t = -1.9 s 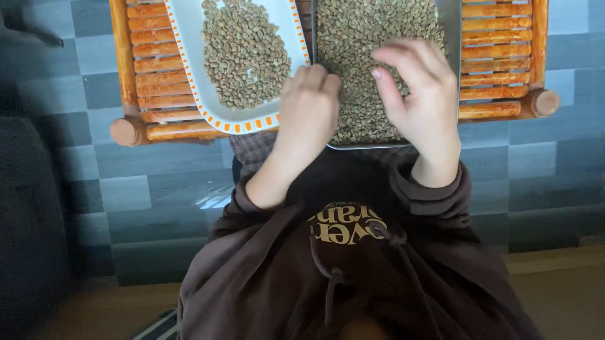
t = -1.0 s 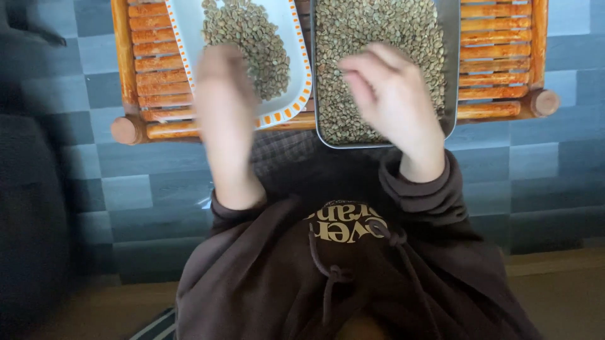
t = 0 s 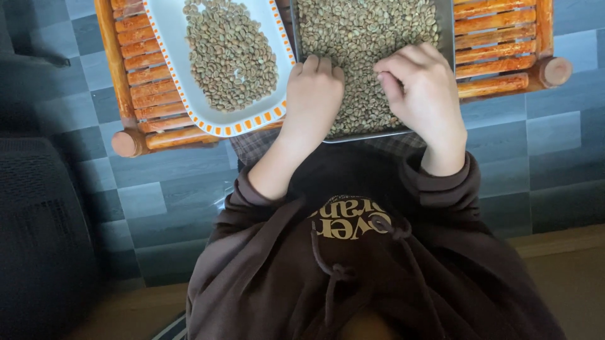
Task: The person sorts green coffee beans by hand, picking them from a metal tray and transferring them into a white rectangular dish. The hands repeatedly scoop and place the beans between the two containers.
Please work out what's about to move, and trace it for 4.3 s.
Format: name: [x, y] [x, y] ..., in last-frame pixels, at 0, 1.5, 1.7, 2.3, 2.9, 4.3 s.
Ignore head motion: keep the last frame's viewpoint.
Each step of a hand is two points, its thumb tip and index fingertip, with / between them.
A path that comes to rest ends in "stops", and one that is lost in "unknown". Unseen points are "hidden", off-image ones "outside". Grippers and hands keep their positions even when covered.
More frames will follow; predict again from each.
left hand: [331, 79]/[329, 77] [344, 90]/[334, 97] [349, 91]/[336, 101] [344, 100]/[345, 94] [329, 85]/[341, 75] [308, 74]/[310, 59]
right hand: [384, 73]/[378, 71] [370, 97]/[370, 92] [367, 89]/[370, 87] [311, 65]/[300, 32] [406, 86]/[394, 80] [348, 89]/[345, 91]

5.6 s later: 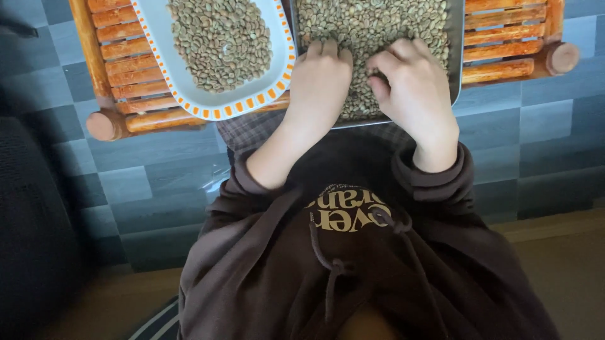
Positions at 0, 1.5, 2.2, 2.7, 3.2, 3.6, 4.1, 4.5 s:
left hand: [337, 66]/[336, 62] [346, 69]/[348, 54] [319, 55]/[340, 29] [340, 70]/[340, 57] [348, 65]/[345, 52] [178, 73]/[181, 36] [226, 63]/[227, 37] [352, 66]/[348, 62]
right hand: [379, 78]/[374, 67] [383, 84]/[374, 74] [395, 69]/[388, 71] [338, 38]/[338, 18] [371, 82]/[366, 77] [378, 66]/[368, 64] [357, 86]/[348, 72] [383, 64]/[376, 56]

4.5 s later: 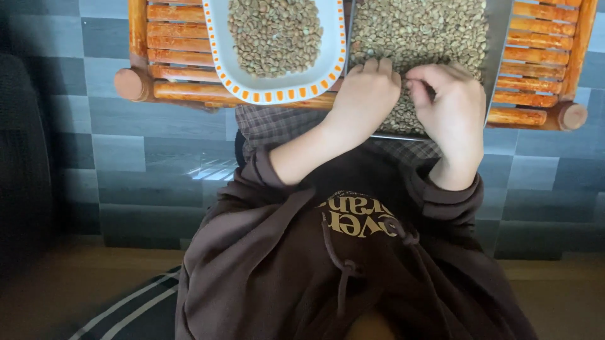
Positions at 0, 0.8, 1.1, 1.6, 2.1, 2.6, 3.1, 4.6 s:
left hand: [384, 81]/[380, 76] [274, 36]/[282, 23] [377, 69]/[385, 50] [381, 78]/[384, 59] [387, 77]/[389, 67] [367, 69]/[386, 57] [269, 32]/outside [373, 88]/[379, 82]
right hand: [416, 84]/[412, 75] [394, 96]/[391, 87] [410, 90]/[406, 89] [403, 48]/[404, 43] [403, 92]/[408, 79] [423, 85]/[416, 74] [377, 51]/[386, 16] [430, 100]/[424, 101]

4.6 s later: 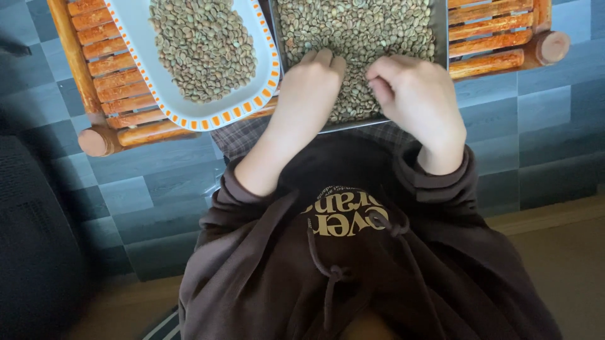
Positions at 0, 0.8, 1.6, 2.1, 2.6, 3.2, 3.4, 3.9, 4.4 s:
left hand: [324, 78]/[328, 71] [327, 88]/[335, 69] [316, 54]/[318, 44] [332, 50]/[330, 45] [222, 35]/[223, 44] [273, 50]/[266, 41] [328, 67]/[331, 42] [320, 64]/[327, 53] [231, 64]/[218, 57]
right hand: [384, 77]/[377, 81] [330, 35]/[315, 6] [366, 53]/[359, 46] [382, 68]/[374, 63] [388, 56]/[374, 35] [378, 50]/[371, 46] [396, 50]/[391, 41] [383, 82]/[380, 71] [352, 38]/[352, 36]

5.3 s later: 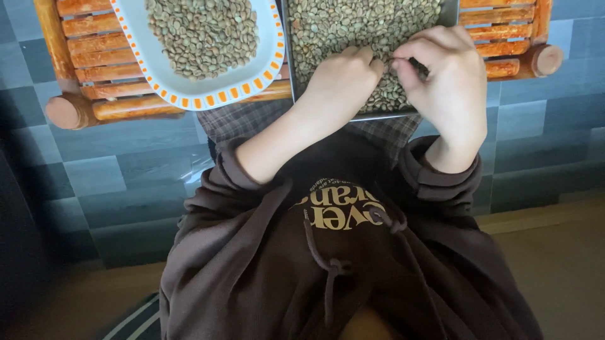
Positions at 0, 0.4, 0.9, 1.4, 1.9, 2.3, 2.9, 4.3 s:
left hand: [363, 74]/[366, 67] [308, 81]/[316, 65] [272, 29]/[267, 7] [342, 35]/[346, 29] [352, 49]/[358, 30] [367, 86]/[377, 62] [362, 58]/[370, 57] [374, 65]/[369, 47]
right hand: [402, 63]/[399, 52] [341, 20]/[336, 6] [374, 65]/[361, 60] [407, 50]/[408, 41] [315, 40]/outside [413, 86]/[419, 55] [416, 75]/[409, 73] [407, 50]/[396, 40]

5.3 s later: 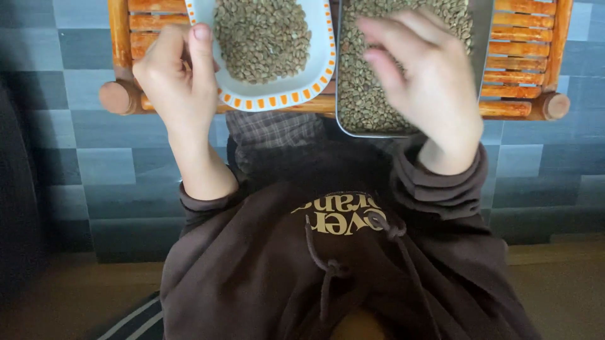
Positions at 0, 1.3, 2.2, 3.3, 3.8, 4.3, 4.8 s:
green coffee bean: hidden hidden hidden hidden hidden [387, 72] [403, 62]
left hand: [200, 25]/[202, 58] [294, 35]/[295, 28] [356, 82]/[359, 77] [362, 67]/[370, 59] [368, 105]/[370, 93] [344, 58]/[354, 38] [380, 66]/[378, 60]
right hand: [367, 51]/[359, 23] [318, 39]/[306, 6] [425, 76]/[423, 67] [427, 75]/[424, 70] [352, 35]/[355, 7] [393, 78]/[386, 68] [412, 66]/[404, 58]

